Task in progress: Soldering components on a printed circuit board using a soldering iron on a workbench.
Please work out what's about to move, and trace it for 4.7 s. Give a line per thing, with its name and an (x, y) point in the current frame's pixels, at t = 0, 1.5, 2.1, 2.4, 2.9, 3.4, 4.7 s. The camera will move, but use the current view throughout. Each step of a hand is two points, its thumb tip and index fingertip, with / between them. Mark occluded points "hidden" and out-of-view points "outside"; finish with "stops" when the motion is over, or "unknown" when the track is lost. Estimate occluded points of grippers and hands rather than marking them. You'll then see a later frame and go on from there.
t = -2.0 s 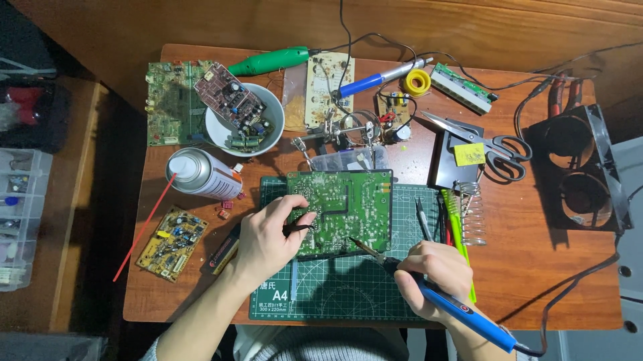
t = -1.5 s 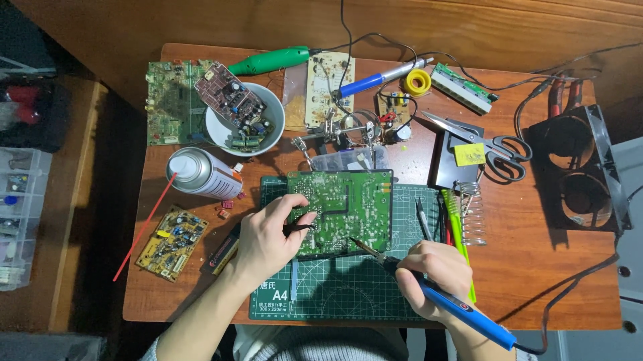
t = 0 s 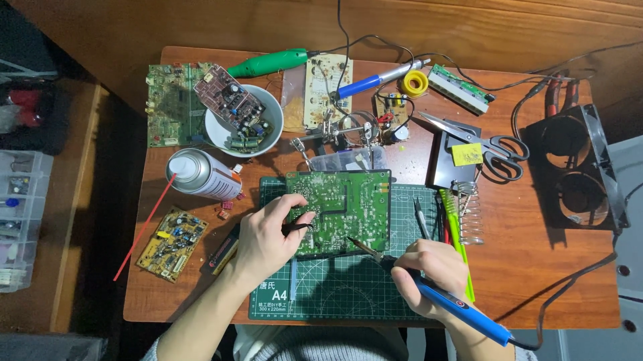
blue-handled soldering iron: (436, 296) (440, 298) (449, 303) (454, 304) (442, 297) (437, 299) (434, 301)
left hand: (311, 217)/(301, 204) (309, 220)/(302, 206) (314, 219)/(303, 206) (312, 219)/(303, 205) (315, 220)/(304, 212) stops
right hand: (393, 268)/(398, 271) (395, 270)/(399, 274) (409, 272)/(407, 275) (418, 274)/(415, 276) (403, 268)/(403, 272) (399, 268)/(402, 273) (401, 274)/(400, 274)

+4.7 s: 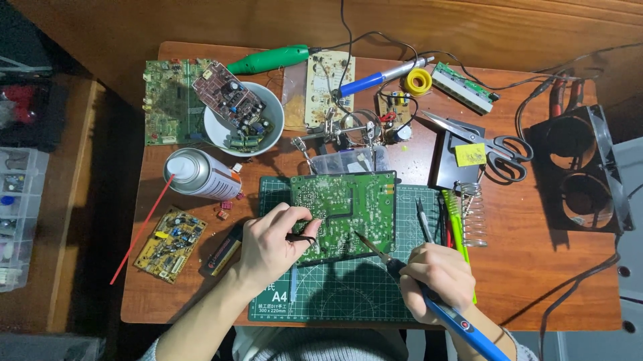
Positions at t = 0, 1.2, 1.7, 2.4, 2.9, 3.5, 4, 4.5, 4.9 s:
blue-handled soldering iron: (438, 306) (444, 303) (458, 315) (433, 317) (435, 313) stops
black curved tweezers: (299, 238) (298, 236) (293, 235) (300, 280) (300, 270) (299, 273) (299, 274) (297, 271) (295, 267)
left hand: (317, 222)/(307, 218) (315, 219)/(305, 216) (307, 227)/(291, 207) (312, 259)/(304, 252) (313, 256)/(304, 246) (312, 256)/(305, 249) (312, 256)/(305, 249) (308, 253)/(301, 246) (305, 252)/(299, 243)
right hand: (404, 278)/(403, 277) (409, 272)/(409, 275) (419, 285)/(417, 278) (406, 283)/(405, 291) (410, 284)/(407, 287) stops

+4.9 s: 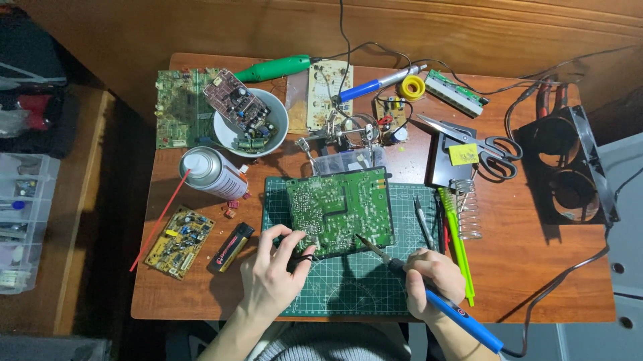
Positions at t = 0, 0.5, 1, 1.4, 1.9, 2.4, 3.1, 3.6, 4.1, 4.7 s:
blue-handled soldering iron: (436, 298) (435, 297) (443, 308) (436, 314) (432, 313) (442, 308) (424, 303) (411, 311) stops
black curved tweezers: (299, 261) (299, 256) (302, 272) (306, 283) (306, 284) (301, 267) (301, 264) (303, 276) stops
left hand: (309, 246)/(303, 237) (307, 248)/(297, 231) (321, 259)/(310, 240) (327, 266)/(319, 252) (328, 266)/(319, 253) (318, 254)/(308, 240) (315, 253)/(305, 238) (323, 258)/(309, 246) stops
right hand: (412, 271)/(407, 274) (412, 270)/(408, 273) (426, 280)/(417, 280) (413, 285)/(410, 291) (412, 288)/(407, 292) (420, 283)/(411, 281) (397, 280)/(396, 280) (391, 285)/(388, 290) (397, 283)/(395, 292) (391, 282)/(390, 292)

